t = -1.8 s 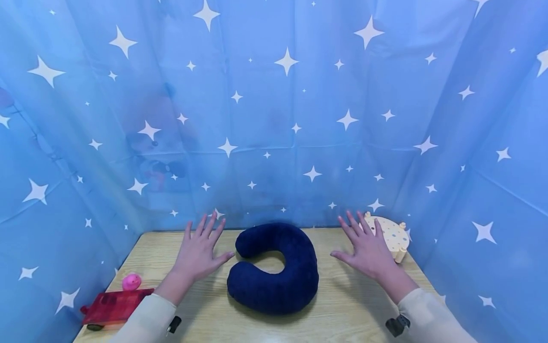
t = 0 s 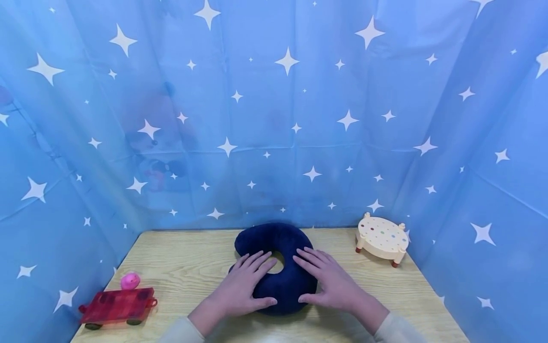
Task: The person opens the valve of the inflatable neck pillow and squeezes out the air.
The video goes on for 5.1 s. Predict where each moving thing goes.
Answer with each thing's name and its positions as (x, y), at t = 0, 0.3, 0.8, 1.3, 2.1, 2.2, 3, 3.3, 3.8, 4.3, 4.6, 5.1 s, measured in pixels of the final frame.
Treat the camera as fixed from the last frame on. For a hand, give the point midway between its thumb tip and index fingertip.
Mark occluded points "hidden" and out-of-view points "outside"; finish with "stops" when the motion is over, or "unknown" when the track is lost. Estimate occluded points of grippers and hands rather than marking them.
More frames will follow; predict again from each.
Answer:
navy blue U-shaped inflatable neck pillow: (291, 267) (292, 267) (291, 267) (293, 271) (290, 273) (290, 274) (285, 276) (283, 274) (282, 272) stops
left hand: (283, 279) (285, 290) (284, 290) (277, 288) (272, 287) (275, 289) (271, 285) (267, 279) (284, 280) stops
right hand: (302, 278) (300, 282) (298, 285) (292, 290) (284, 292) (283, 291) (299, 285) (295, 284) (286, 279) (301, 275) (327, 277) (331, 283)

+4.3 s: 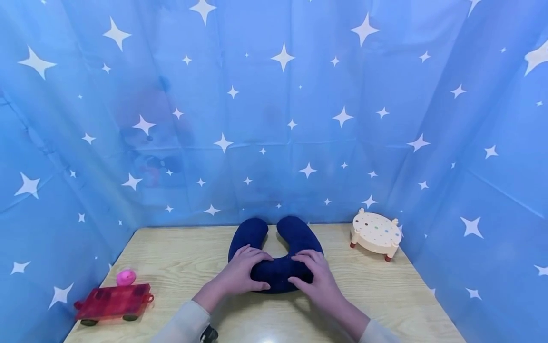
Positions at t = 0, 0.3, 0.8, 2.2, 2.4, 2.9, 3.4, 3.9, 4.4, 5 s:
right hand: (297, 270) (322, 271) (326, 277) (323, 286) (320, 288) (315, 290) (306, 295) (304, 297) (302, 299) (296, 301)

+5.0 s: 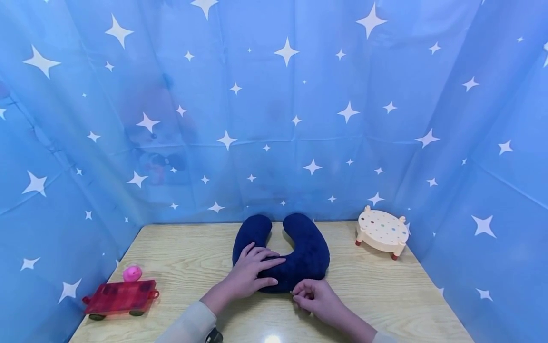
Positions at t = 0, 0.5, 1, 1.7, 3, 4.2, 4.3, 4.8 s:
left hand: (288, 271) (289, 271) (288, 271) (268, 254) stops
right hand: (300, 299) (295, 299) (290, 299) (291, 298) (277, 297) (263, 293) (262, 294) (255, 289)

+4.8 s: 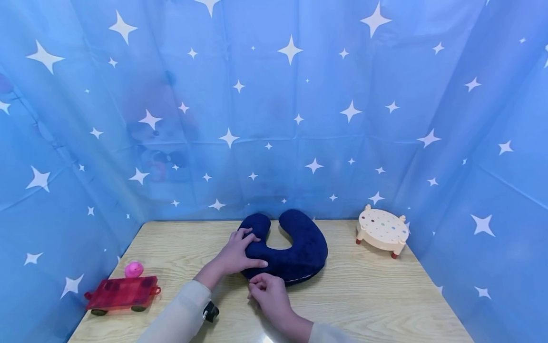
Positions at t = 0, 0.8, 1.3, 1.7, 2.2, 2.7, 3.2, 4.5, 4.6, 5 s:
left hand: (270, 253) (270, 253) (270, 252) (270, 253) (270, 253) (270, 253) (270, 254) (287, 263) (287, 260) (288, 255)
right hand: (256, 286) (251, 284) (248, 282) (249, 283) (275, 281) (299, 269) (297, 269) (301, 261) (300, 258) (297, 247)

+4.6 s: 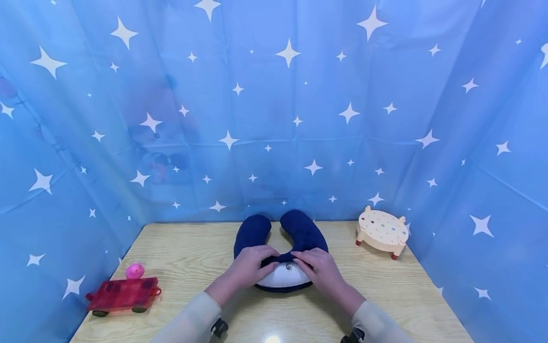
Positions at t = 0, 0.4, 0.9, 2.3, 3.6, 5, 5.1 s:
right hand: (299, 259) (296, 249) (295, 248) (292, 265) stops

